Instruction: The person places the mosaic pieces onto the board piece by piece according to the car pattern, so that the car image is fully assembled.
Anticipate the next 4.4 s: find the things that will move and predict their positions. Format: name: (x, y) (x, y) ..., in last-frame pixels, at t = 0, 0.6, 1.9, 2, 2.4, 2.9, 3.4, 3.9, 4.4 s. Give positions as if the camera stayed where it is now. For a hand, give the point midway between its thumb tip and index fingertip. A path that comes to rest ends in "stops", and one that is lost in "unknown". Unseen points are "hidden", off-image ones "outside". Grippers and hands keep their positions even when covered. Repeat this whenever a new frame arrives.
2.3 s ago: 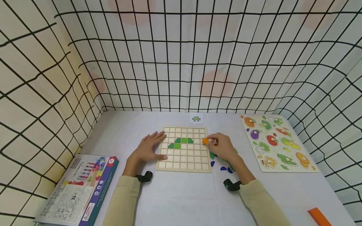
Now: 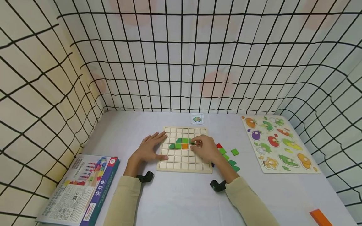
red quarter-circle mosaic piece: (219, 146) hidden (218, 143) (218, 143) (218, 142) (218, 142) (210, 142) (198, 143) (193, 146)
right hand: (193, 144) (211, 142) (220, 144) (220, 144) (221, 143) (221, 143) (212, 143) (201, 145) (194, 147)

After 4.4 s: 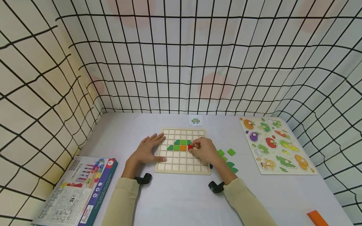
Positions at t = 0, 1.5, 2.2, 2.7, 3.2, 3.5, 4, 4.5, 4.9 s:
dark green quarter-circle mosaic piece: (211, 157) (211, 157) (211, 157) (214, 153) (213, 153) (212, 153) (211, 153) (211, 149) (205, 147)
right hand: (192, 148) (207, 146) (214, 155) (215, 153) (216, 154) (216, 154) (214, 155) (213, 150) (207, 148)

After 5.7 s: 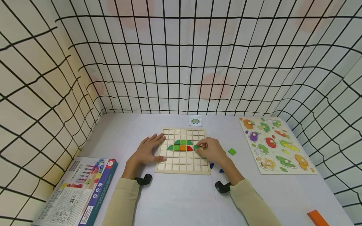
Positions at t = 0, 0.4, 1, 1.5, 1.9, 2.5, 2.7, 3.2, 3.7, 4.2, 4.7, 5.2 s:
dark green quarter-circle mosaic piece: hidden hidden hidden hidden (230, 164) (230, 164) (230, 164) (230, 159) (231, 158) (226, 153) (206, 147) (185, 148)
right hand: (198, 149) (198, 149) (201, 148) (215, 147) (227, 151) (233, 161) (234, 164) (233, 158) (234, 160) (230, 154) (210, 149) (189, 149)

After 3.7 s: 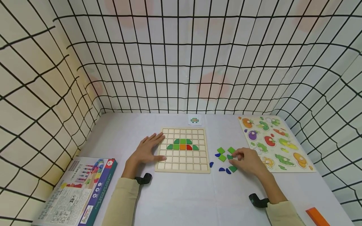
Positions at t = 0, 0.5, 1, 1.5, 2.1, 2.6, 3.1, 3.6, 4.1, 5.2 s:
dark green quarter-circle mosaic piece: (230, 157) (226, 152) (205, 146) (184, 147) (171, 150) stops
right hand: (233, 158) (229, 153) (209, 148) (189, 148) (174, 151) (173, 151) (173, 151) (184, 150) (208, 146) (234, 150)

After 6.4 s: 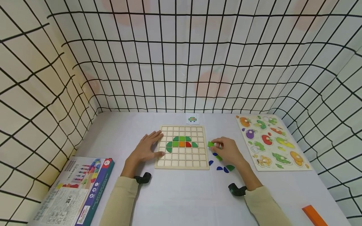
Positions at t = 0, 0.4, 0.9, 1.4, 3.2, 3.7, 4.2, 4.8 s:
light green square mosaic piece: (211, 144) (193, 145) (180, 148) (175, 150) stops
right hand: (213, 146) (195, 146) (182, 148) (178, 150) (217, 146) (223, 148) (223, 149) (217, 146)

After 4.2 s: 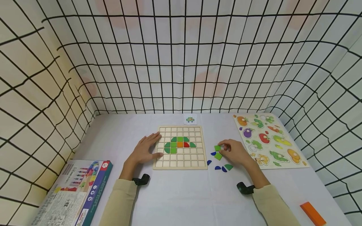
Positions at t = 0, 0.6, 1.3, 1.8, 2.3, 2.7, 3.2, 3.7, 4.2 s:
light green square mosaic piece: (217, 148) (211, 144) (191, 145) (182, 149) stops
right hand: (221, 148) (215, 145) (194, 146) (185, 149) (183, 150) (184, 150) (200, 147) (215, 150) (220, 156)

